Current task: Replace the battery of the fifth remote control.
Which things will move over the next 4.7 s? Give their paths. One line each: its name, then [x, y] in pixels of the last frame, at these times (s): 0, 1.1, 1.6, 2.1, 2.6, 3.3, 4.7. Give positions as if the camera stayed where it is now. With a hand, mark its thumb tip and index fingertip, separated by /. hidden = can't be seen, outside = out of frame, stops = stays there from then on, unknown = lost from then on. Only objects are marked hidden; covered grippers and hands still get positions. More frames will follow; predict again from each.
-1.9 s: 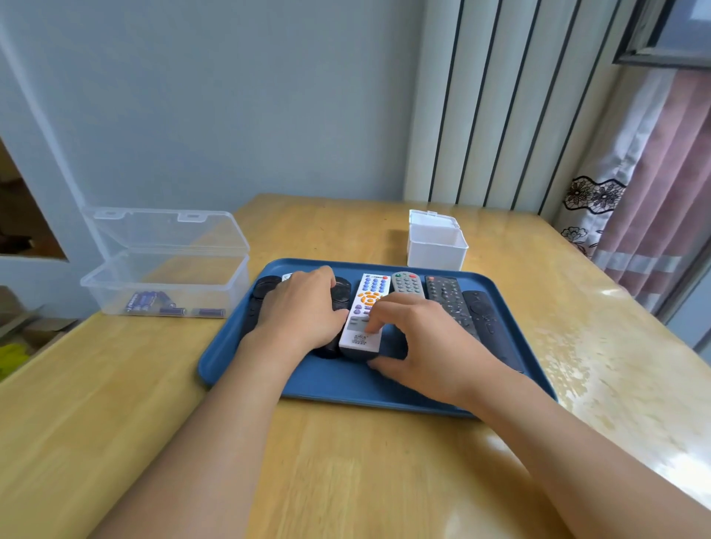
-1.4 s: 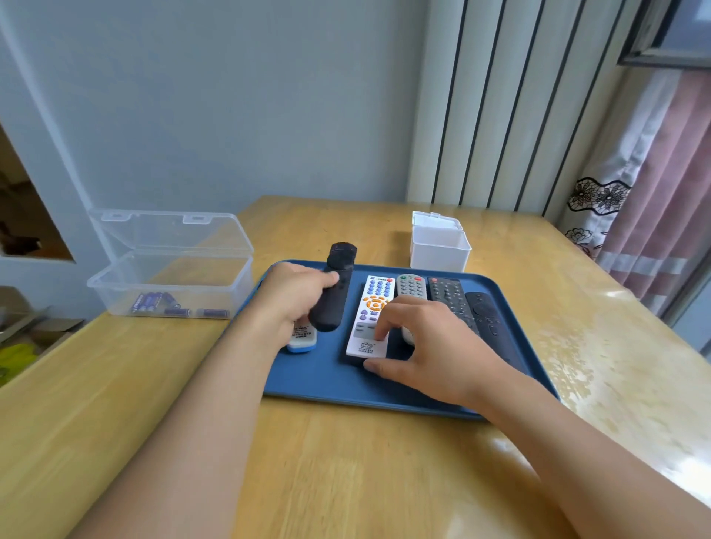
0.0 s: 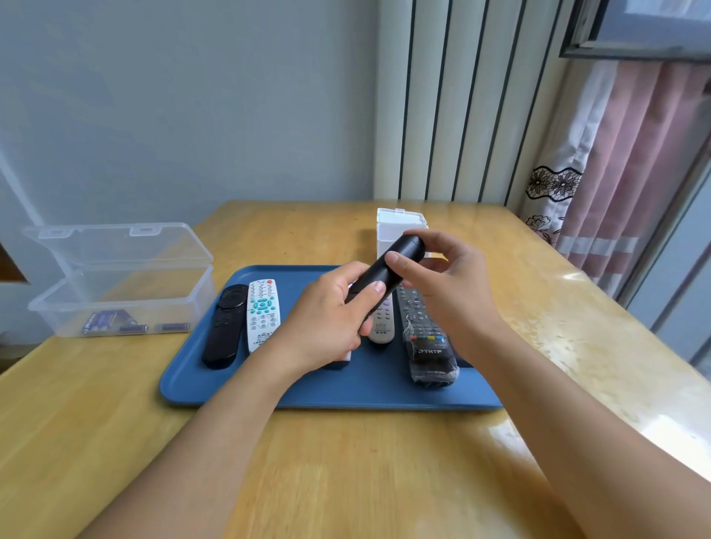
slim black remote control: [375, 280] [365, 295] [375, 301] [373, 288] [372, 289] [374, 287] [366, 283]
black battery cover: [391, 263] [402, 374] stops
purple battery: hidden [390, 254] [404, 258] [401, 263] [400, 268] [392, 264] [391, 254]
purple battery: hidden [382, 250] [395, 256] [395, 259] hidden hidden hidden
left hand: [378, 281]/[387, 287] [363, 268]/[384, 280] [388, 281]/[399, 270] [386, 284]/[399, 272] [377, 286]/[394, 281] [387, 280]/[385, 282] [382, 270]/[367, 286]
right hand: [387, 255]/[400, 238] [415, 288]/[433, 289] [392, 261]/[397, 244] [391, 269]/[397, 254] [389, 275]/[402, 281] [398, 248]/[395, 250] [377, 252]/[394, 251]

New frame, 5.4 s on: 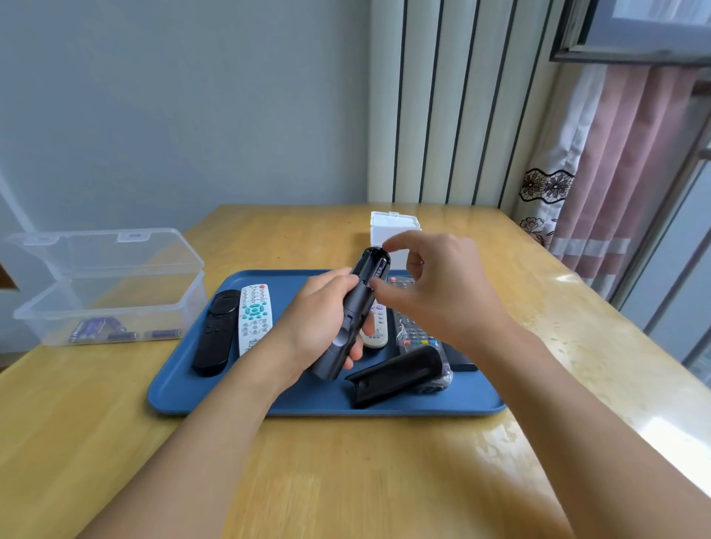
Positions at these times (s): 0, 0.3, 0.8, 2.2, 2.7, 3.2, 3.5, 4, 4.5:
slim black remote control: [353, 312] [353, 316] [359, 295] [317, 300] [284, 284] [6, 328] [28, 333] [38, 331] [45, 331]
purple battery: [378, 269] [375, 277] [375, 273] [393, 228] hidden hidden hidden hidden hidden
left hand: [354, 277]/[368, 302] [354, 283]/[368, 306] [352, 280]/[360, 306] [311, 268]/[331, 282] [283, 247]/[296, 269] [44, 302]/[36, 303] [52, 307]/[49, 304] [64, 313]/[55, 305] [68, 310]/[61, 306]
right hand: [372, 276]/[380, 248] [370, 288]/[379, 265] [373, 286]/[390, 272] [398, 223]/[396, 234] [330, 231]/[329, 241] [136, 287]/[120, 301] [129, 300]/[112, 307] [131, 333]/[105, 318] [145, 301]/[145, 308]

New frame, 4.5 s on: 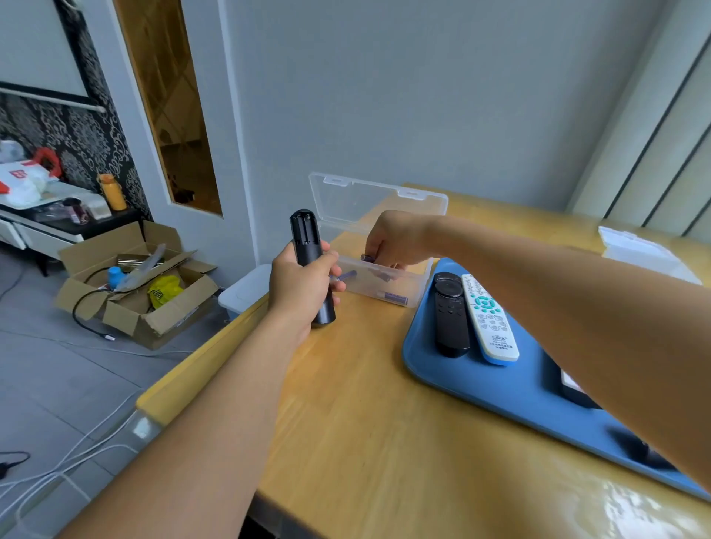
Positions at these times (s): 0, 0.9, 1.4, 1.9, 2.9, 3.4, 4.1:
slim black remote control: [313, 266] [595, 299] [710, 382] outside [706, 369] outside [682, 362]
purple battery: hidden [685, 291] outside outside outside outside [706, 303]
purple battery: hidden [710, 290] outside outside outside outside outside
left hand: [332, 253]/[327, 248] [647, 318]/[616, 252] outside outside outside outside [704, 303]/outside
right hand: [379, 262]/[373, 268] [688, 292]/[689, 271] outside outside outside outside outside

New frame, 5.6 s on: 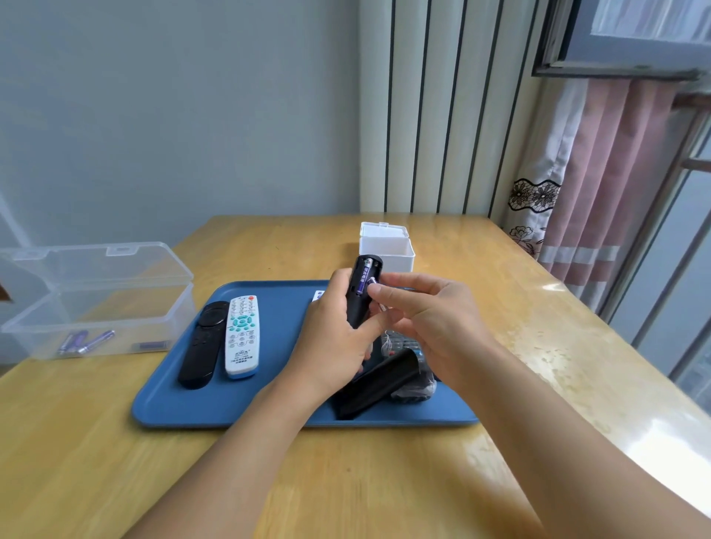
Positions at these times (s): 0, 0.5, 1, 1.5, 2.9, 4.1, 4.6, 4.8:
slim black remote control: [355, 313] [361, 321] [364, 332] [332, 330] [363, 335] [368, 321] [365, 317] [361, 293]
black battery cover: [378, 383] [378, 383] [378, 383] [369, 389] [382, 299] [386, 295] [376, 300] [380, 282]
purple battery: [363, 275] [375, 274] [375, 276] [340, 281] hidden hidden hidden hidden
purple battery: [371, 283] [383, 282] [387, 278] [350, 283] hidden hidden hidden hidden
left hand: [400, 305]/[379, 286] [393, 304]/[390, 286] [384, 294]/[385, 299] [350, 293]/[354, 302] [362, 281]/[406, 300] [354, 274]/[393, 297] [354, 287]/[378, 314] [343, 269]/[357, 295]
right hand: [368, 291]/[379, 281] [374, 287]/[379, 288] [378, 275]/[382, 289] [383, 375]/[378, 340] [393, 276]/[394, 271] [397, 274]/[402, 254] [382, 279]/[390, 268] [392, 265]/[396, 250]

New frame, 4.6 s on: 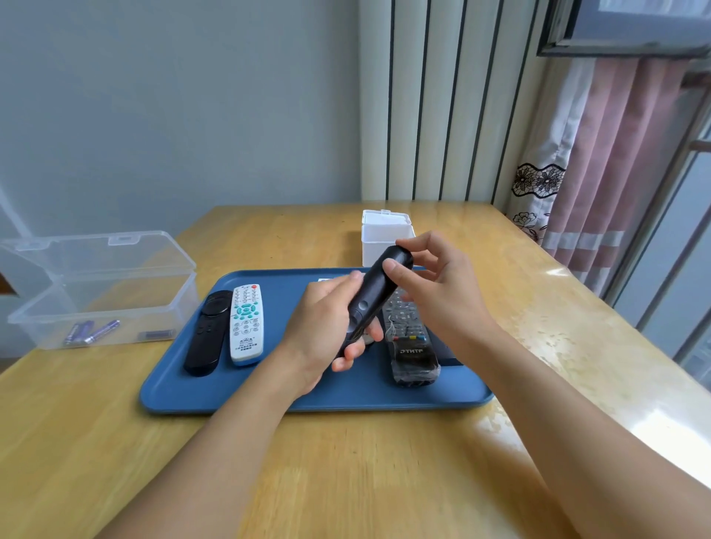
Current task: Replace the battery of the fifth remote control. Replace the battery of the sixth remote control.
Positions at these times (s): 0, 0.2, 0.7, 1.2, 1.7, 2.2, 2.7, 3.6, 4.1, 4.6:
slim black remote control: [369, 302] [365, 279] [284, 302] [271, 318] [280, 304] stops
black battery cover: [381, 283] [383, 266] hidden hidden hidden hidden hidden hidden hidden hidden
white and blue remote control: [247, 323] [247, 323] [247, 323] [230, 322] [216, 314] [308, 234] [361, 299] [360, 302] [350, 302] [338, 293]
blue battery cover: hidden hidden hidden hidden hidden [348, 230] [390, 272] [381, 285] [390, 277] [415, 274]
left hand: [358, 272]/[382, 299] [347, 255]/[361, 281] [252, 267]/[256, 272] [254, 323]/[248, 289] [201, 321]/[239, 294] [203, 255]/[229, 278] [361, 290]/[381, 286] [352, 295]/[373, 287] [358, 293]/[370, 289] [346, 275]/[352, 270]
right hand: [386, 264]/[394, 254] [396, 250]/[400, 235] [292, 323]/[291, 318] [260, 358]/[263, 339] [222, 350]/[227, 338] [379, 215]/[360, 215] [362, 288]/[386, 246] [364, 304]/[383, 256] [375, 291]/[387, 282] [399, 239]/[415, 251]

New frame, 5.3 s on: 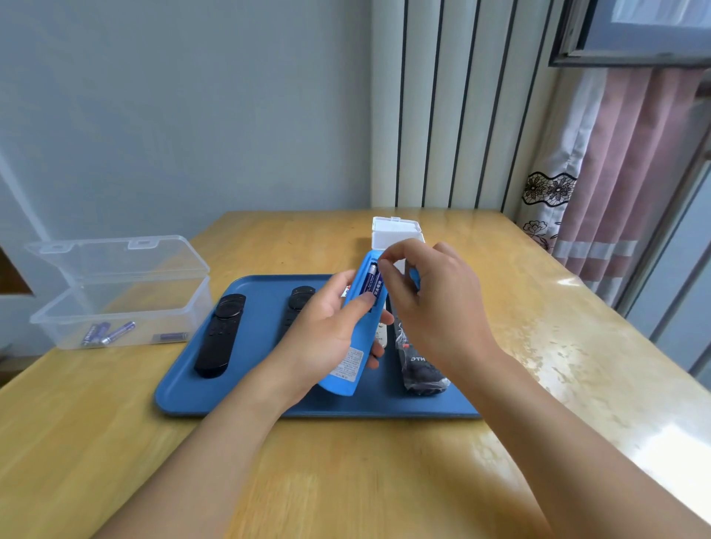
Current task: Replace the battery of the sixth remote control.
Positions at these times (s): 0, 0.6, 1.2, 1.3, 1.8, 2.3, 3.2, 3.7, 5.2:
white and blue remote control: [359, 322] [359, 326] [356, 332] [357, 332] [354, 324] [342, 319] [356, 331] [358, 329] [355, 320]
blue battery cover: [412, 275] [400, 289] [401, 287] [403, 286] [435, 266] [405, 335] [372, 376] stops
purple battery: [377, 282] [374, 285] [377, 296] [378, 295] [394, 266] [375, 304] hidden hidden hidden
purple battery: [369, 279] [367, 283] [370, 295] [371, 294] [369, 284] [354, 282] [375, 297] stops
left hand: [372, 289]/[383, 279] [375, 293]/[384, 282] [374, 303]/[385, 292] [376, 301]/[387, 291] [368, 294]/[375, 288] [348, 288]/[364, 291] [360, 284]/[385, 308] [362, 293]/[380, 315] [352, 274]/[379, 307]
right hand: [385, 263]/[383, 264] [381, 270]/[372, 274] [380, 269]/[386, 282] [378, 267]/[392, 282] [400, 258]/[394, 258] [384, 287]/[374, 297] [373, 311]/[381, 308] [381, 306]/[392, 319] [388, 301]/[367, 301]

